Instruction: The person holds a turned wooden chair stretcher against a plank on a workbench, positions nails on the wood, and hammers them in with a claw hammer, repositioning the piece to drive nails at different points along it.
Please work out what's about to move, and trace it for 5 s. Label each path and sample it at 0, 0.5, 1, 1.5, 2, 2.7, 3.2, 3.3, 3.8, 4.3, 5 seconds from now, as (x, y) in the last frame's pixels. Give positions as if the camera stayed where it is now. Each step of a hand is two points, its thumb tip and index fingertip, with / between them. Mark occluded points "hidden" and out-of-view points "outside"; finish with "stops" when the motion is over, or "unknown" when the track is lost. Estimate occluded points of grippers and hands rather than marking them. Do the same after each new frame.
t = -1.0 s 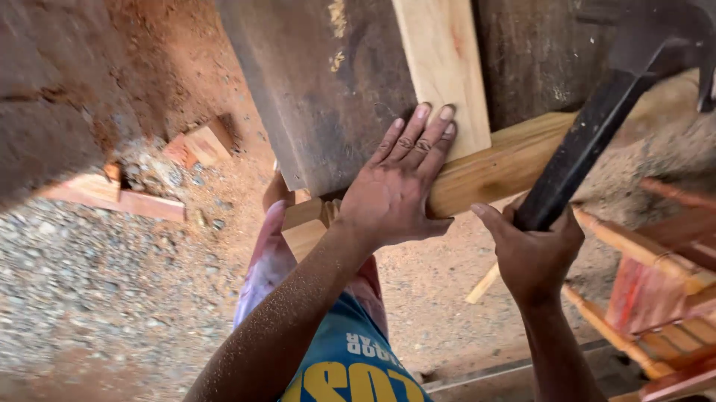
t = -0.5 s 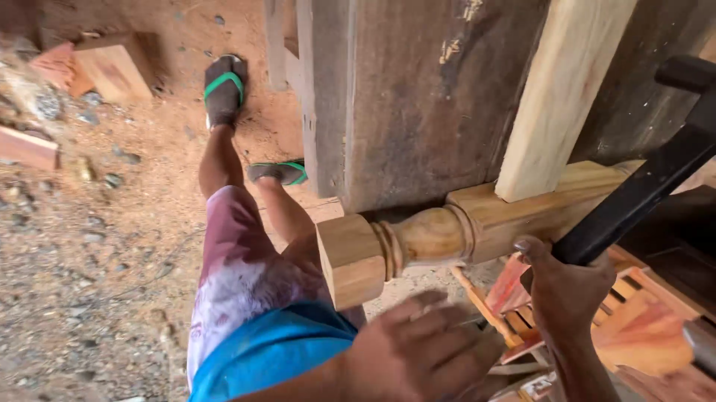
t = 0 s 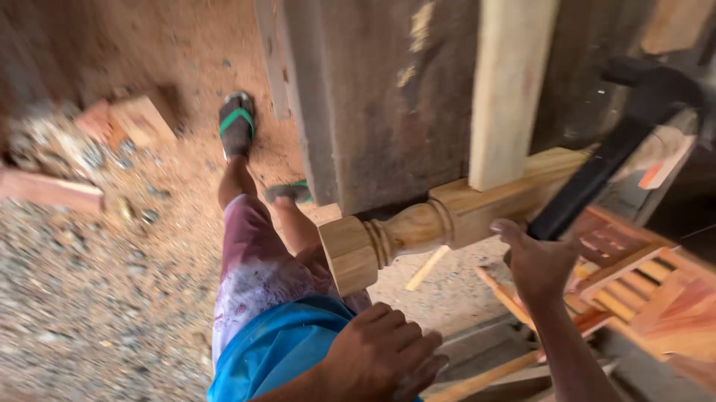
black claw hammer: (615, 145) (569, 153) (530, 272) (498, 295) (575, 219) (559, 199) (568, 179) (572, 183) (601, 190) (521, 272) (492, 279)
thin metal nail: hidden hidden hidden hidden hidden (601, 71) (646, 77) (642, 101) hidden hidden (494, 243)
left hand: (439, 370)/(435, 346) (489, 264)/(477, 208) (464, 258)/(463, 211) (466, 258)/(466, 210) (467, 258)/(465, 205) (600, 87)/(584, 74) (618, 101)/(612, 86) (624, 127)/(618, 112) (476, 256)/(483, 248) stops
right hand: (501, 223)/(519, 237) (488, 220)/(512, 223) (505, 308)/(497, 316) (482, 312)/(476, 313) (496, 247)/(500, 264) (507, 217)/(507, 231) (503, 213)/(502, 216) (506, 213)/(506, 215) (515, 217)/(513, 223) (485, 328)/(479, 333) (471, 332)/(469, 333)

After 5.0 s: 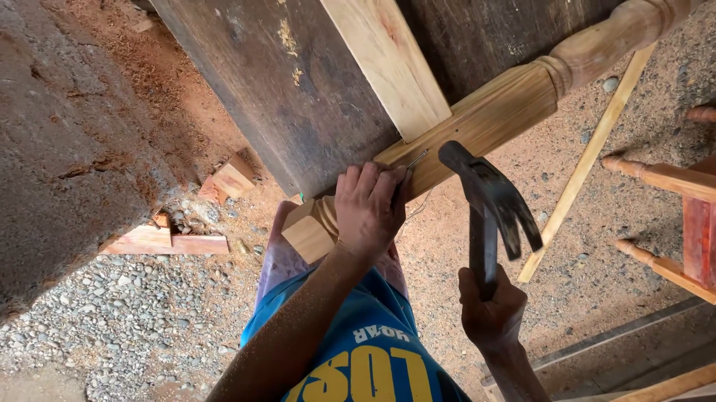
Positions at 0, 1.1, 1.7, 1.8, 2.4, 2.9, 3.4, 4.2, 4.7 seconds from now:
black claw hammer: (484, 212) (516, 187) (494, 195) (493, 192) (510, 194) (501, 192) (658, 284) (527, 196) outside
thin metal nail: (416, 160) (404, 151) (446, 143) (435, 142) (443, 133) (444, 131) (443, 133) (444, 135) (414, 126)
left hand: (407, 177)/(402, 170) (394, 166)/(388, 161) (433, 157)/(431, 143) (432, 157)/(427, 146) (429, 159)/(427, 146) (427, 156)/(429, 144) (428, 155)/(429, 144) (427, 158)/(430, 141) (400, 146)/(400, 137)
right hand: (463, 270)/(469, 275) (485, 248)/(481, 265) (469, 247)/(468, 260) (470, 248)/(468, 260) (483, 247)/(482, 252) (480, 245)/(481, 252) (519, 273)/(509, 286) (502, 250)/(501, 261) (708, 56)/outside

